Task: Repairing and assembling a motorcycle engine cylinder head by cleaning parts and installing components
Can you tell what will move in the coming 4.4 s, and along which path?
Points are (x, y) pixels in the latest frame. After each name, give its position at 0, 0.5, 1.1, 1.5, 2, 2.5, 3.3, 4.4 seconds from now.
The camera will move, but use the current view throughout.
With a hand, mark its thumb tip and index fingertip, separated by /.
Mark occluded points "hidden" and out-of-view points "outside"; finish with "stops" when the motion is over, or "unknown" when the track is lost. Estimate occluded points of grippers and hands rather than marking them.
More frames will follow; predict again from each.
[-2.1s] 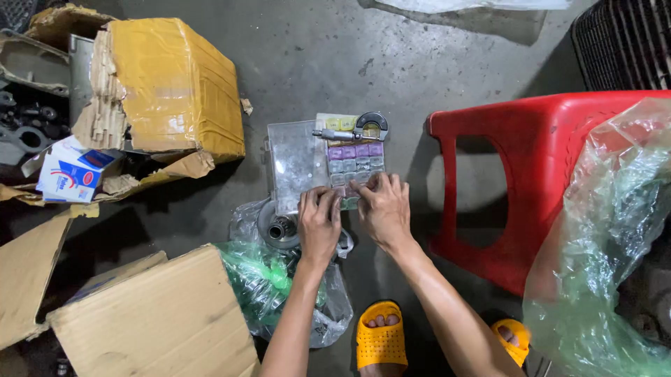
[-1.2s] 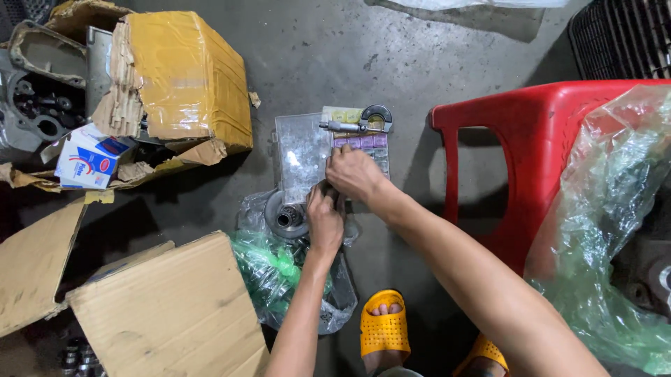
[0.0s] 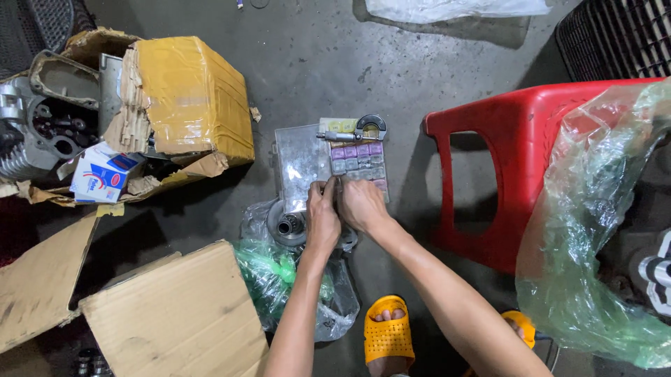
micrometer: (358, 131) (358, 131) (358, 131) (358, 131) (358, 131) (337, 123) (364, 190) (339, 258)
small metal valve shim: hidden hidden hidden hidden (336, 200) (317, 216) (321, 251) (348, 273)
left hand: (334, 202)/(336, 179) (336, 202)/(337, 180) (334, 206)/(337, 181) (339, 201)/(335, 183) (335, 202)/(337, 195) (319, 223)/(321, 216) (321, 259)/(318, 249) (344, 282)/(336, 273)
right hand: (344, 194)/(345, 192) (339, 188)/(337, 187) (339, 183)/(340, 189) (359, 190)/(357, 194) (343, 202)/(340, 210) (353, 113)/(352, 110) (376, 202)/(351, 168) (354, 233)/(314, 214)

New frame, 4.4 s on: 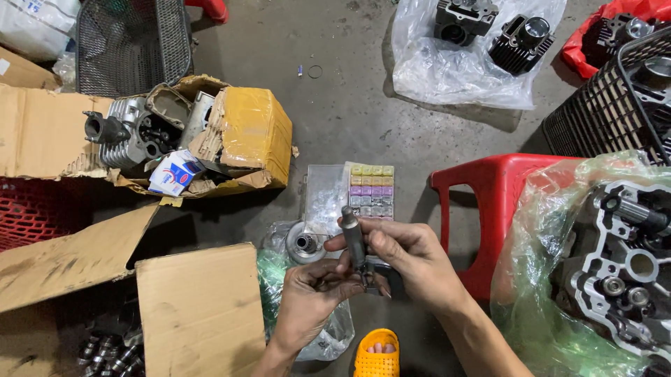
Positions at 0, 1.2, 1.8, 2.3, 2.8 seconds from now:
micrometer: (360, 254) (366, 248) (349, 236) (359, 183) (356, 186)
small metal valve shim: (363, 283) (367, 281) (362, 278) (344, 290) (342, 265)
left hand: (358, 290)/(353, 280) (367, 289)/(366, 282) (363, 285)/(363, 278) (339, 295)/(347, 289) (337, 269)/(343, 264)
right hand: (373, 234)/(345, 222) (364, 228)/(359, 228) (348, 240)/(342, 247) (364, 187)/(361, 172) (362, 189)/(358, 174)

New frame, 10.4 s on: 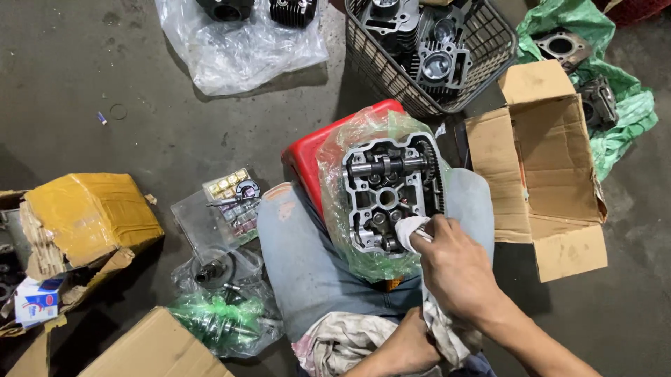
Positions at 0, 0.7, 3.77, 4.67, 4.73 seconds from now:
white cleaning rag: (380, 327) (413, 308) (350, 325) stops
camshaft with gear: hidden hidden (539, 201) (393, 238) (392, 238)
left hand: (437, 346)/(433, 303) (433, 356)/(420, 297) (375, 261)/(379, 246) (351, 252)/(352, 237) (351, 253)/(351, 239)
right hand: (427, 252)/(418, 242) (438, 260)/(430, 235) (595, 240)/(583, 224) (446, 257)/(439, 248) (445, 257)/(438, 248)

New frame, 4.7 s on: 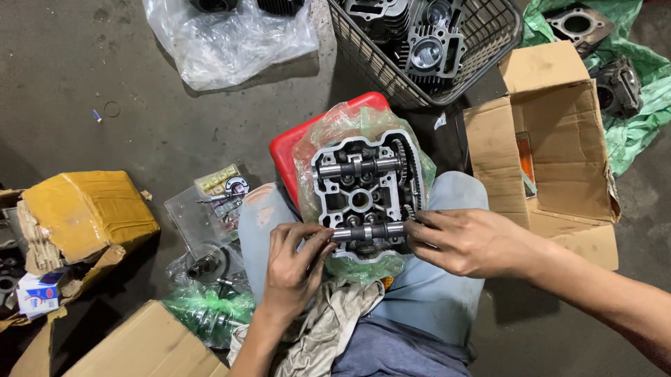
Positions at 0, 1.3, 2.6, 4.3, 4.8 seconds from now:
camshaft with gear: (374, 230) (388, 227) (360, 236) hidden (396, 232)
feeler gauge set: (528, 185) (528, 185) (528, 185) (488, 192) (614, 171)
left hand: (332, 246)/(331, 231) (381, 256)/(377, 216) (362, 258)/(362, 232) unknown
right hand: (430, 251)/(423, 241) (396, 256)/(410, 197) (374, 243)/(374, 219) (485, 173)/(488, 170) (620, 167)/(616, 159)

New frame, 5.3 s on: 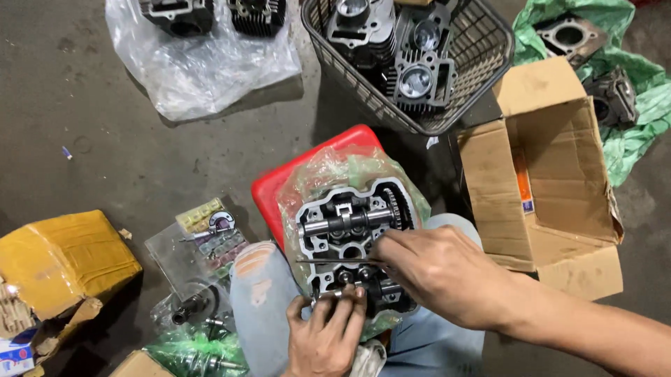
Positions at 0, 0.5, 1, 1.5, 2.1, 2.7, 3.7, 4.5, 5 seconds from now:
camshaft with gear: (359, 291) (358, 292) (357, 292) (355, 292) (351, 293) (352, 290) (337, 301) (333, 313) hidden
feeler gauge set: (354, 261) (345, 265) (341, 254) (337, 256) (338, 296) (337, 276) (321, 271) (302, 276) (320, 316)
left hand: (358, 307)/(361, 285) (359, 309)/(362, 288) (360, 305)/(361, 290) (361, 307)/(361, 289) (360, 306)/(361, 291) (360, 308)/(363, 289) (355, 304)/(354, 307) (353, 306)/(354, 313) unknown
right hand: (386, 266)/(394, 262) (377, 263)/(382, 259) (376, 259)/(383, 255) (373, 259)/(375, 256) (372, 274)/(368, 267) (371, 265)/(374, 262) (354, 269)/(361, 263) (348, 274)/(348, 266) (326, 301)/(339, 276)

